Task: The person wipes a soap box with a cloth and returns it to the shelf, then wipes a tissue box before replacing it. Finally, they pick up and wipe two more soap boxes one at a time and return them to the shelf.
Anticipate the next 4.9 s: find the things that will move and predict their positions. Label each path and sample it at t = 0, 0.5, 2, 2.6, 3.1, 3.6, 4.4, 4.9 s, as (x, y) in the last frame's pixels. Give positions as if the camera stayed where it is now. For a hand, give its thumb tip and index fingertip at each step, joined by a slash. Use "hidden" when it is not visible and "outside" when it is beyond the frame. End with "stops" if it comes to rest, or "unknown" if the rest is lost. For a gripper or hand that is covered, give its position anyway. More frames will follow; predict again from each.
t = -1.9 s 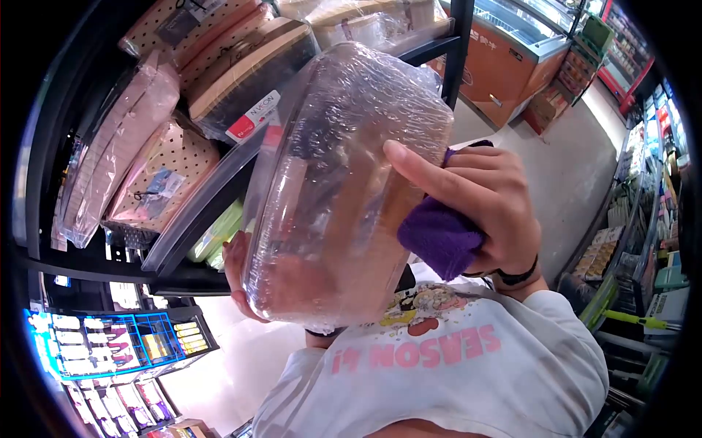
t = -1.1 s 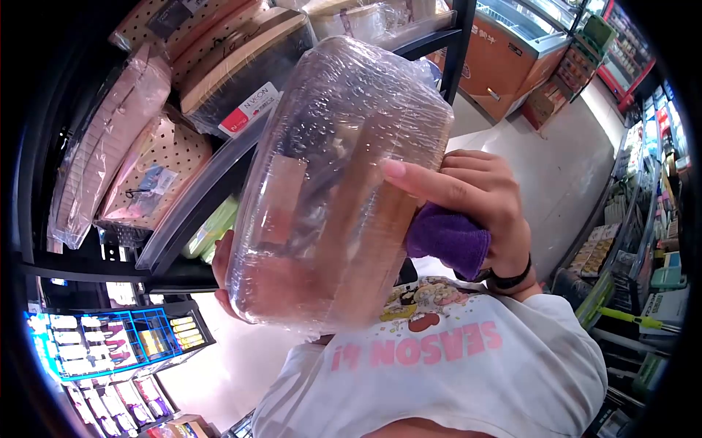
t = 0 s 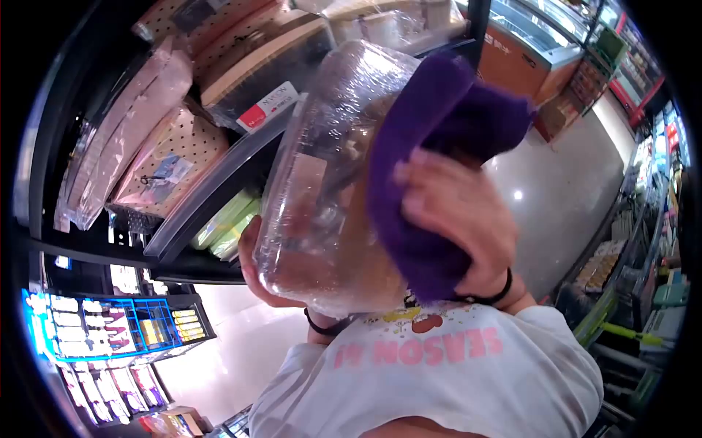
clear tissue box with wooden lid: (340, 181) (348, 185) (380, 194) (431, 199) (399, 214) (301, 156) (322, 197) (297, 200)
purple cloth: (433, 153) (430, 146) (422, 127) (506, 101) (441, 108) (350, 204) (368, 151) (403, 211)
right hand: (412, 237)/(404, 199) (410, 178)/(405, 127) (477, 157)/(452, 134) (500, 113)/(498, 89) (423, 125)/(419, 92) (396, 266)/(344, 235) (378, 194)/(353, 141) (411, 249)/(394, 215)

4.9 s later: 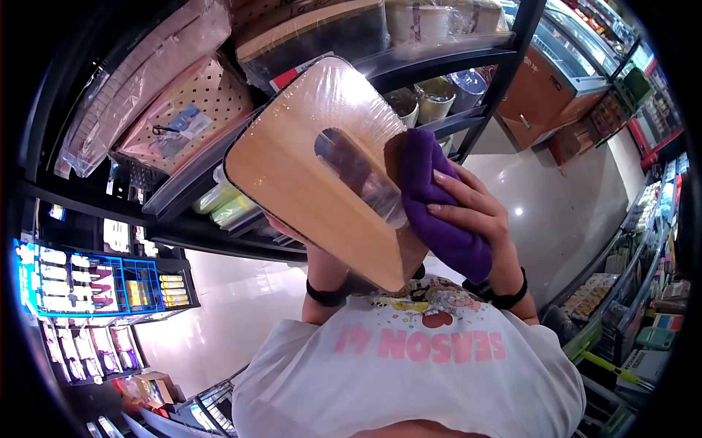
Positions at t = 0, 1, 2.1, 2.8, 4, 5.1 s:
clear tissue box with wooden lid: (327, 173) (344, 184) (401, 149) (405, 131) (406, 19) outside
purple cloth: (435, 203) (439, 166) (508, 186) (472, 215) (514, 98) (357, 30)
right hand: (436, 243)/(427, 205) (425, 190)/(415, 146) (499, 207)/(502, 171) (447, 238)/(443, 215) (411, 104)/(429, 52) (338, 51)/outside

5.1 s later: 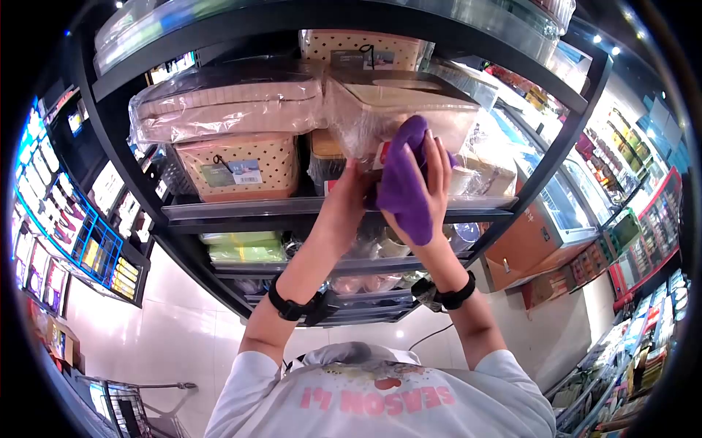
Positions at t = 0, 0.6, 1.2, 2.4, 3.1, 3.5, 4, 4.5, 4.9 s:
clear tissue box with wooden lid: (395, 113) (397, 106) (375, 120) stops
purple cloth: (408, 181) (420, 177) (477, 215) (188, 241) (243, 304) (234, 293) (227, 279) (252, 281) (331, 283)
left hand: (350, 158)/(380, 154) (358, 152)/(359, 130) (391, 251)/(396, 226) (190, 268)/(180, 245) (228, 302)/(223, 293) (210, 291)/(209, 280) (226, 290)/(221, 274) (249, 292)/(244, 268) (322, 294)/(320, 266)
right hand: (387, 187)/(402, 146) (393, 198)/(410, 154) (464, 234)/(480, 209) (189, 267)/(181, 252) (246, 296)/(247, 283) (251, 283)/(240, 277) (235, 288)/(227, 268) (261, 288)/(251, 269) (338, 288)/(330, 269)

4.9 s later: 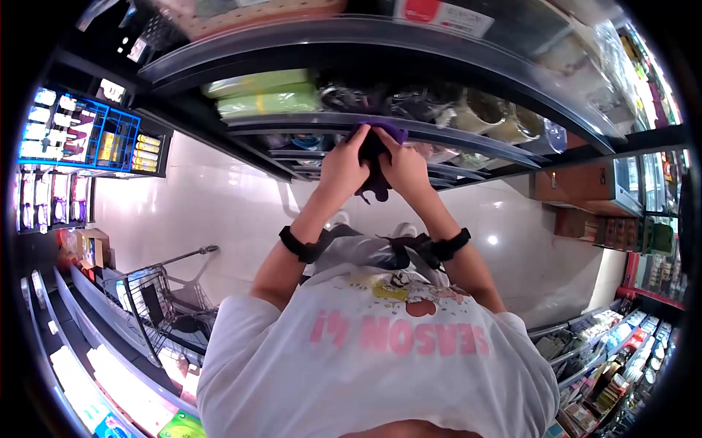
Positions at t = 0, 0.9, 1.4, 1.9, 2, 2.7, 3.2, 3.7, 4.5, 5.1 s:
purple cloth: (376, 148) (525, 181) (440, 162) (323, 145) (287, 154) (129, 238) (92, 230) (73, 198) (48, 173) (49, 170)
left hand: (362, 160)/(365, 123) (514, 181)/(528, 160) (423, 165)/(425, 133) (312, 160)/(299, 128) (281, 168)/(266, 140) (126, 239)/(119, 235) (92, 233)/(87, 230) (74, 203)/(70, 201) (49, 179)/(47, 173) (51, 171)/(49, 168)
right hand: (384, 155)/(377, 128) (529, 182)/(534, 161) (446, 163)/(437, 135) (329, 148)/(312, 124) (292, 156)/(275, 135) (132, 236)/(132, 237) (92, 227)/(88, 228) (74, 193)/(71, 195) (50, 174)/(47, 170) (50, 173)/(48, 168)

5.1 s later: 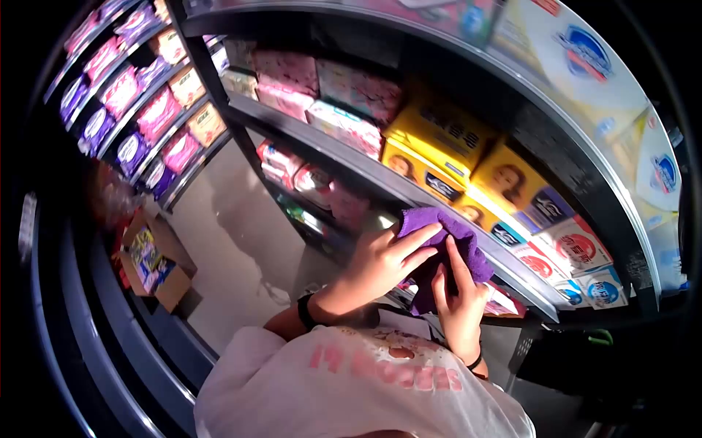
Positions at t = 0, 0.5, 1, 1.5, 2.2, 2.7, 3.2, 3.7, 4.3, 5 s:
purple cloth: (444, 250) (273, 140) (298, 160) (465, 270) (363, 198) (431, 248) (393, 224) (424, 253) (353, 222) (397, 246)
left hand: (422, 245)/(430, 224) (267, 142)/(268, 124) (289, 153)/(293, 137) (448, 262)/(465, 246) (353, 204)/(365, 184) (411, 254)/(430, 235) (367, 229)/(388, 210) (404, 260)/(424, 239) (331, 229)/(346, 208) (367, 246)/(392, 223)
right hand: (439, 266)/(449, 233) (274, 164)/(277, 135) (307, 188)/(303, 152) (460, 287)/(479, 261) (364, 230)/(373, 197) (415, 267)/(432, 247) (382, 248)/(397, 221) (417, 276)/(433, 253) (364, 249)/(373, 220) (411, 262)/(431, 242)

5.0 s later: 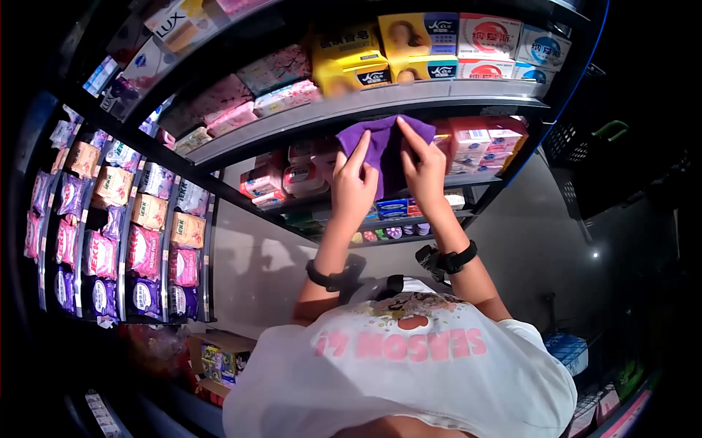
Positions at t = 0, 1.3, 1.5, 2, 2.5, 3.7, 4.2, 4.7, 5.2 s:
purple cloth: (384, 146) (359, 153) (389, 149) (373, 153) (376, 148) (368, 196) (402, 249) (381, 263) (376, 249)
left hand: (365, 166)/(367, 134) (339, 170)/(336, 138) (365, 163)/(363, 131) (354, 164)/(353, 135) (357, 161)/(356, 131) (345, 202)/(349, 178) (384, 243)/(394, 234) (370, 262)/(378, 253) (379, 247)/(383, 241)
right hand: (404, 150)/(401, 119) (386, 148)/(376, 126) (412, 143)/(406, 120) (403, 141)/(395, 120) (408, 143)/(401, 120) (387, 184)/(376, 169) (415, 244)/(408, 234) (392, 264)/(387, 255) (379, 249)/(372, 244)

